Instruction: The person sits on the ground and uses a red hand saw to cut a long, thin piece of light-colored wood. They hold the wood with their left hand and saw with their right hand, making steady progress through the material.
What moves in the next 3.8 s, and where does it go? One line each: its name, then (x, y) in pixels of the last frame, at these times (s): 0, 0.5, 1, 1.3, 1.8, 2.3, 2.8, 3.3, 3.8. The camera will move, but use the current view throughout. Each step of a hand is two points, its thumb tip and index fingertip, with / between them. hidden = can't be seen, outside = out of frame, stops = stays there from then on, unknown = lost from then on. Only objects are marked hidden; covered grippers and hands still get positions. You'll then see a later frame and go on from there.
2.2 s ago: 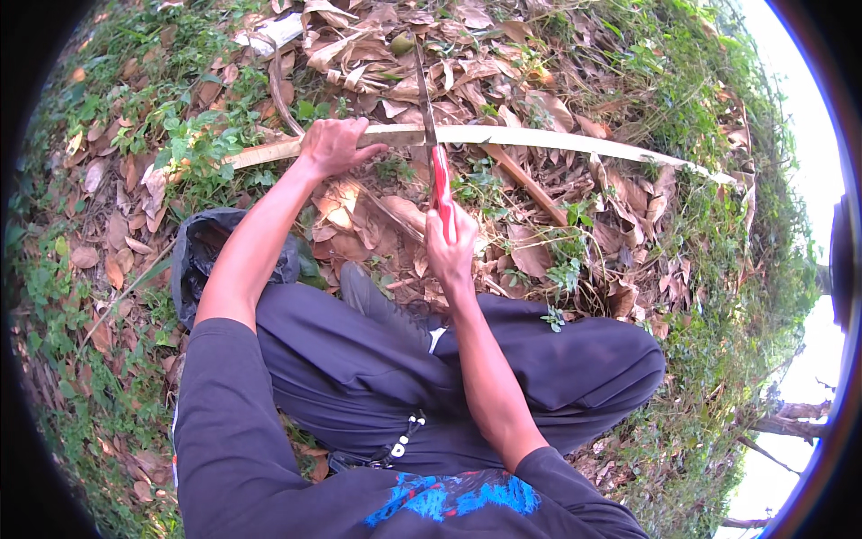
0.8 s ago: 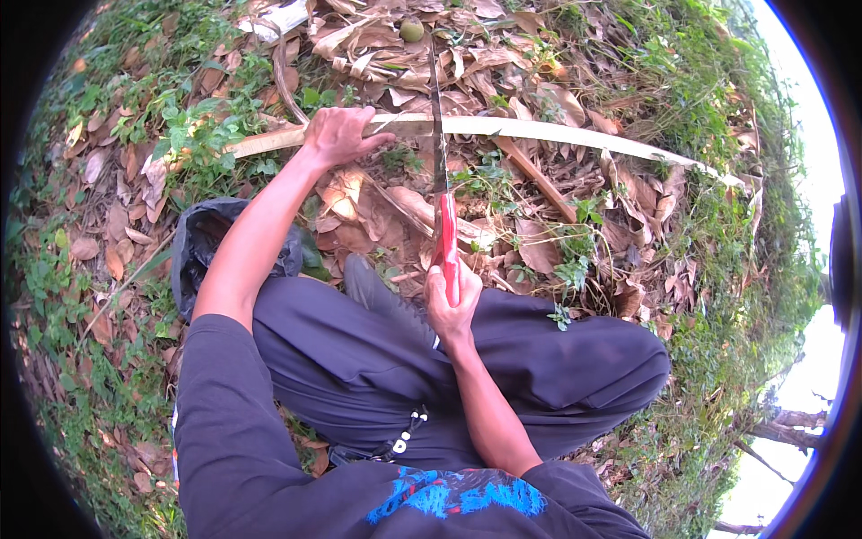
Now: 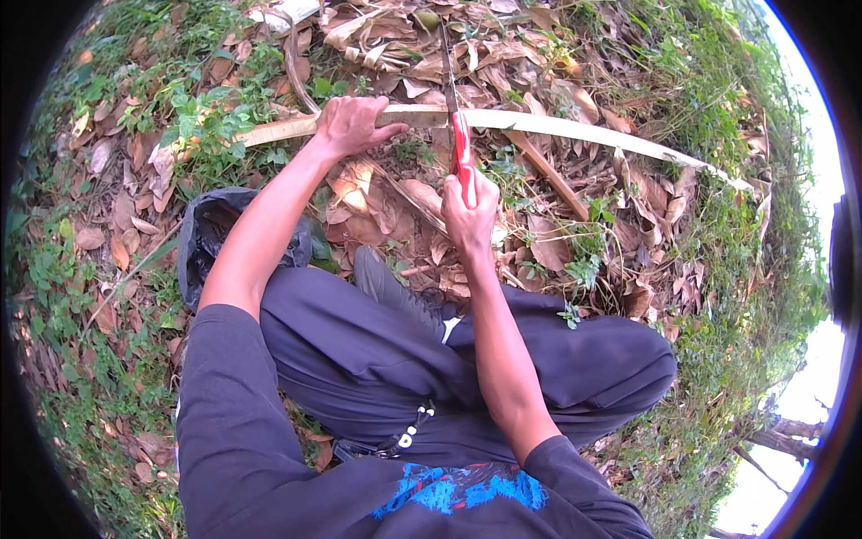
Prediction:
red-handled hand saw: (457, 119) (459, 165) (454, 166) (455, 135) (458, 185) (454, 130) (460, 116) (455, 174) (456, 146)
right hand: (454, 177)/(452, 189) (449, 236)/(447, 244) (441, 236)/(439, 245) (450, 193)/(448, 208) (445, 257)/(441, 261) (447, 189)/(445, 201) (453, 168)/(453, 184) (445, 248)/(446, 253) (445, 210)/(441, 220)

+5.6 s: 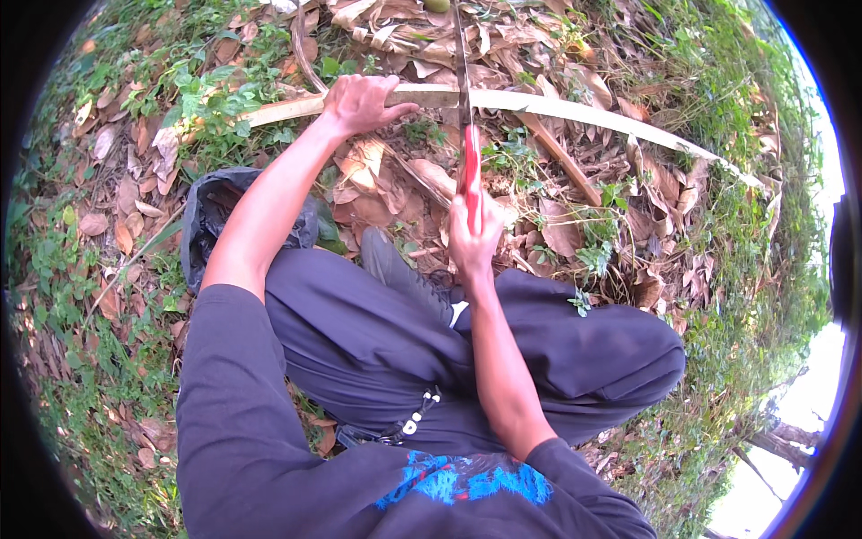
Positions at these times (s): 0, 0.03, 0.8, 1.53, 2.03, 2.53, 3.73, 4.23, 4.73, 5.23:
red-handled hand saw: (469, 129) (469, 119) (467, 157) (469, 86) (463, 154) (472, 162) (476, 196) (477, 166) (467, 125) (470, 97)
right hand: (458, 196)/(455, 204) (459, 179)/(457, 189) (446, 231)/(445, 235) (455, 141)/(458, 156) (443, 229)/(447, 234) (459, 232)/(456, 237) (458, 274)/(460, 273) (466, 244)/(463, 247) (452, 193)/(454, 200) (459, 159)/(462, 170)

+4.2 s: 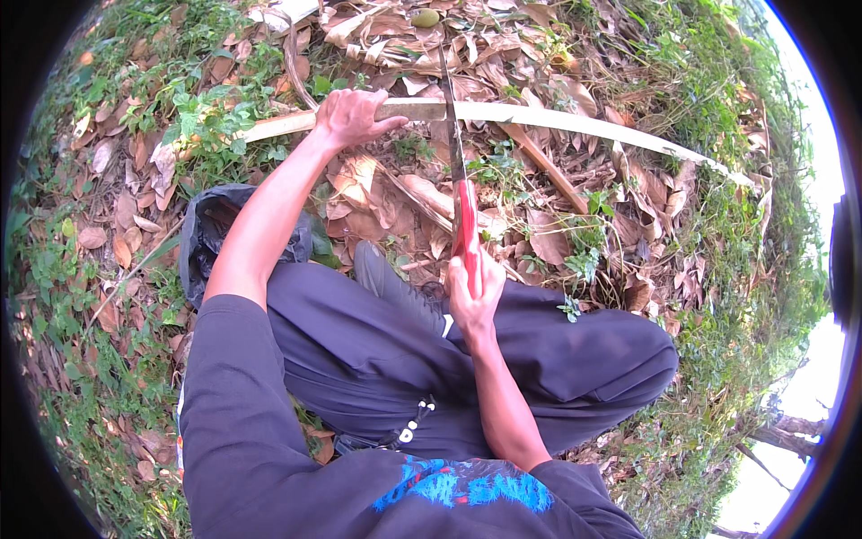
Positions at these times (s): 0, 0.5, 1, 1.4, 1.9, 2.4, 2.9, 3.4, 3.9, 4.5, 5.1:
red-handled hand saw: (462, 181) (452, 140) (454, 113) (449, 199) (451, 144) (454, 129) (441, 191) (449, 176) (455, 137) (450, 175) (452, 197)
left hand: (404, 122)/(376, 105) (405, 122)/(374, 106) (405, 124)/(376, 107) (403, 125)/(374, 108) (403, 125)/(375, 109) (402, 125)/(370, 109) (399, 124)/(365, 111) (401, 127)/(367, 113) (392, 124)/(376, 106) (397, 123)/(381, 96) (400, 117)/(390, 88)
right hand: (454, 256)/(452, 259) (439, 207)/(441, 214) (445, 174)/(449, 184) (432, 271)/(434, 268) (438, 210)/(440, 216) (441, 187)/(443, 192) (426, 259)/(429, 259) (431, 247)/(434, 245) (448, 201)/(450, 211) (436, 250)/(437, 261) (436, 270)/(437, 278)

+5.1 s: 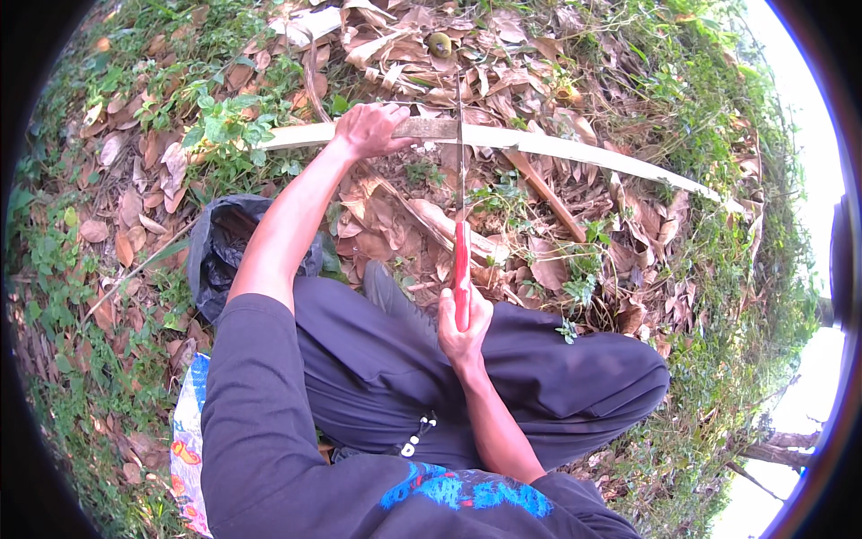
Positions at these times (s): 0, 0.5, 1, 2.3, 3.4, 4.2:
red-handled hand saw: (462, 221) (455, 248) (465, 180) (464, 173) (469, 254) (462, 247)
right hand: (444, 290)/(445, 297) (439, 316)/(441, 319) (452, 246)/(454, 255) (451, 239)/(454, 249) (452, 321)/(451, 324) (444, 312)/(444, 314)

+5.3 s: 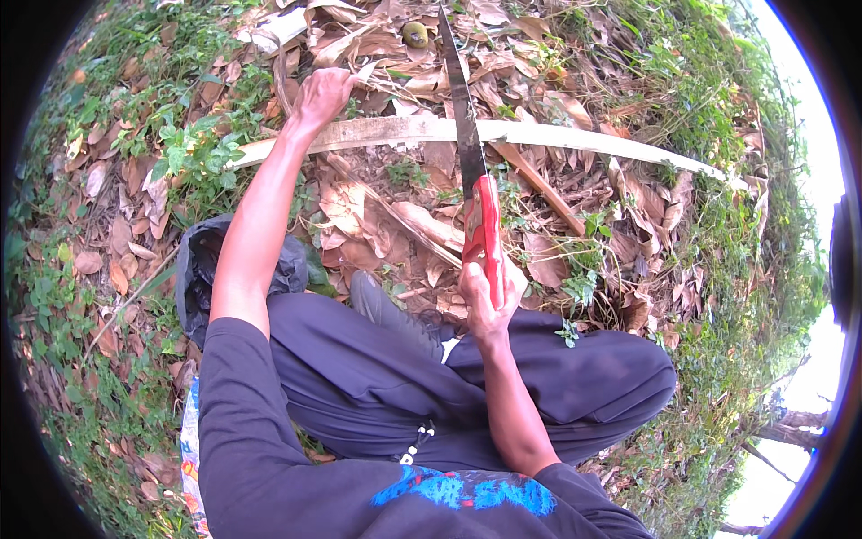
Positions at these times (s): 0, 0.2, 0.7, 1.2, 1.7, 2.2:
red-handled hand saw: (477, 181) (471, 193) (464, 206) (449, 216) (448, 207) (451, 196)
left hand: (355, 75)/(341, 87) (357, 90)/(344, 99) (371, 103)/(341, 123) stops
right hand: (467, 264)/(467, 267) (460, 272)/(460, 271) (455, 283)/(454, 279) (438, 293)/(438, 293) (437, 284)/(440, 287) (441, 271)/(440, 276)

